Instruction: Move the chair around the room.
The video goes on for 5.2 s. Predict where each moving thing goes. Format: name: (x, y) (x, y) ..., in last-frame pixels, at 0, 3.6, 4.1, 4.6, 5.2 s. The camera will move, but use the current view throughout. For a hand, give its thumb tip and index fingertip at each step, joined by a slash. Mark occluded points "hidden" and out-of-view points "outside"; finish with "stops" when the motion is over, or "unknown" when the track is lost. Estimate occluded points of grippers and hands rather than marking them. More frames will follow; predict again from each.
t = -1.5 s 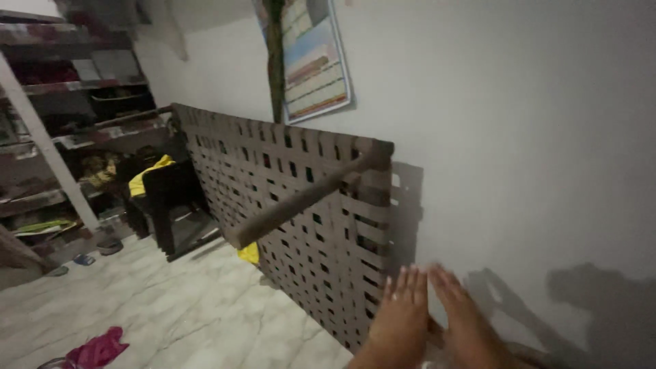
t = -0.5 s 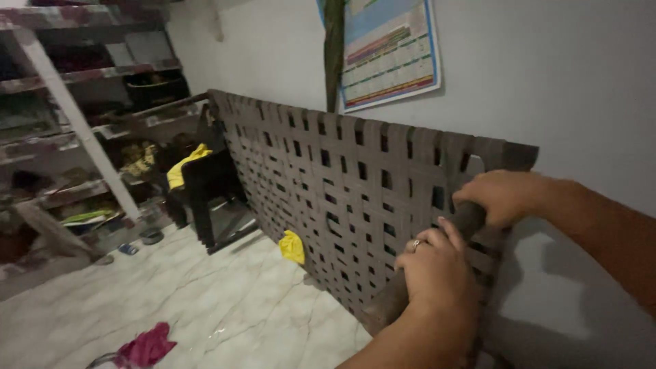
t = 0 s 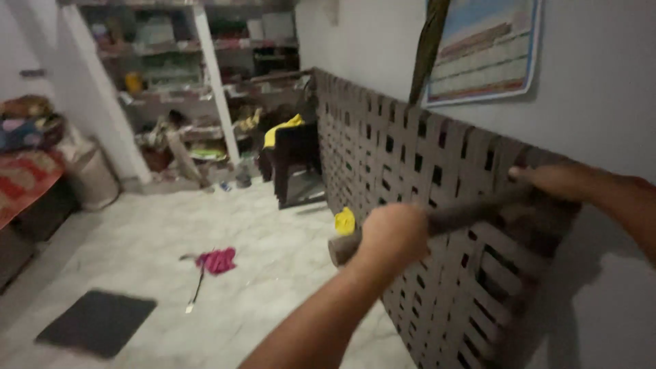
brown woven cot: (395, 195) (421, 164) stops
left hand: (420, 248)/(414, 235) (552, 314)/(528, 285) (379, 313)/(378, 291) (298, 253)/(303, 245) (286, 185)/(293, 179)

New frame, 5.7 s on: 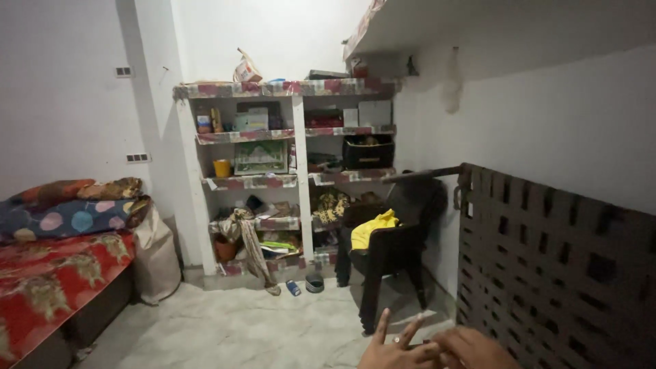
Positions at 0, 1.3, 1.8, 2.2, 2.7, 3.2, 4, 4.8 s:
yellow sack: (372, 229) (372, 229) (372, 229) (372, 229) (372, 229) (372, 229) (372, 229) (392, 238)
left hand: (425, 367)/(436, 354) (371, 234)/(384, 229) (353, 216)/(361, 214) (343, 211)/(354, 204) (343, 199)/(353, 193) (336, 197)/(337, 197) (363, 196)/(361, 198) (381, 229)/(383, 231)
right hand: (443, 351)/(434, 339) (387, 229)/(382, 219) (360, 211)/(358, 204) (351, 200)/(350, 194) (353, 193)/(353, 186) (382, 207)/(387, 201) (396, 209)/(404, 203) (404, 239)/(409, 238)

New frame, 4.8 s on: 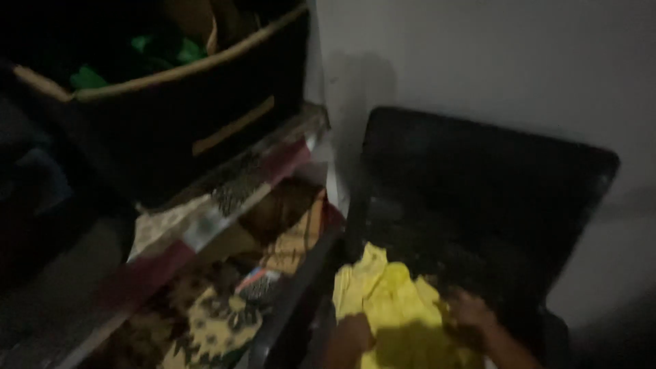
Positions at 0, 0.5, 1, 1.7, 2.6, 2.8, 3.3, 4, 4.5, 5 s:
yellow sack: (398, 318) (395, 309) (393, 301) (423, 330) outside outside outside outside outside outside

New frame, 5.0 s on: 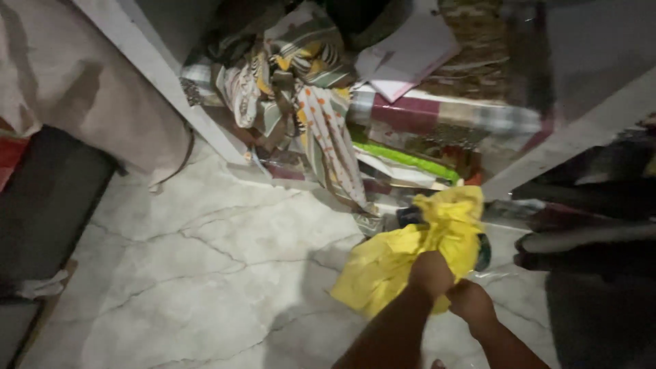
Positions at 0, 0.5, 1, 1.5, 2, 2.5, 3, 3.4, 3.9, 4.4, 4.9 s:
yellow sack: (410, 256) (443, 291) stops
black plastic armchair: (605, 292) (605, 292) (605, 292) (605, 292) (605, 292) (605, 292) outside outside outside outside outside
left hand: (449, 280)/(442, 278) (553, 313)/(538, 316) outside unknown
right hand: (454, 305)/(455, 298) (543, 312)/(532, 310) outside unknown

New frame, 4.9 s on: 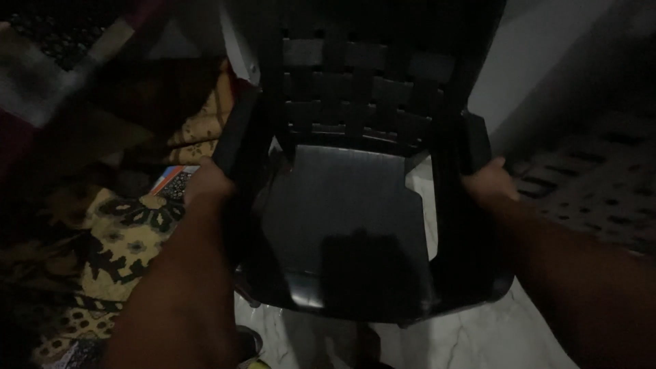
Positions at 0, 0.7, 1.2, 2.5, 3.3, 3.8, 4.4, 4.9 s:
black plastic armchair: (351, 159) (351, 155) (353, 158) (356, 157) (353, 162) outside outside outside
left hand: (232, 183)/(204, 168) (234, 191)/(211, 181) (232, 201)/(210, 199) (216, 187)/(196, 178) (123, 163)/(116, 166) outside outside outside
right hand: (460, 174)/(500, 164) (468, 195)/(499, 185) (462, 204)/(478, 205) (509, 180)/(498, 206) outside unknown

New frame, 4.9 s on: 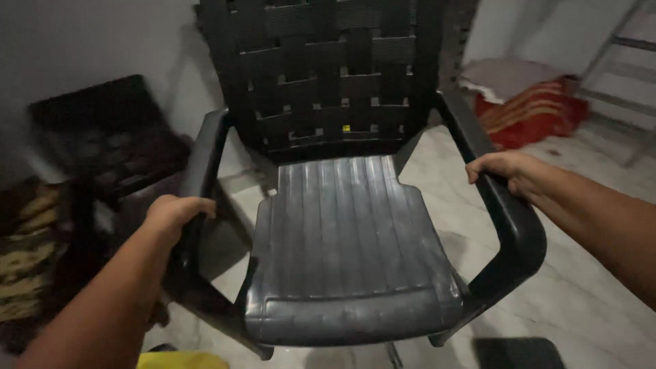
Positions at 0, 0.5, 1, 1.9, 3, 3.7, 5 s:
black plastic armchair: (338, 166) (569, 185) outside outside outside outside outside
left hand: (212, 211)/(202, 217) (413, 189)/(394, 188) (549, 186)/(528, 189) outside outside outside outside
right hand: (471, 178)/(477, 182) outside outside outside outside outside outside

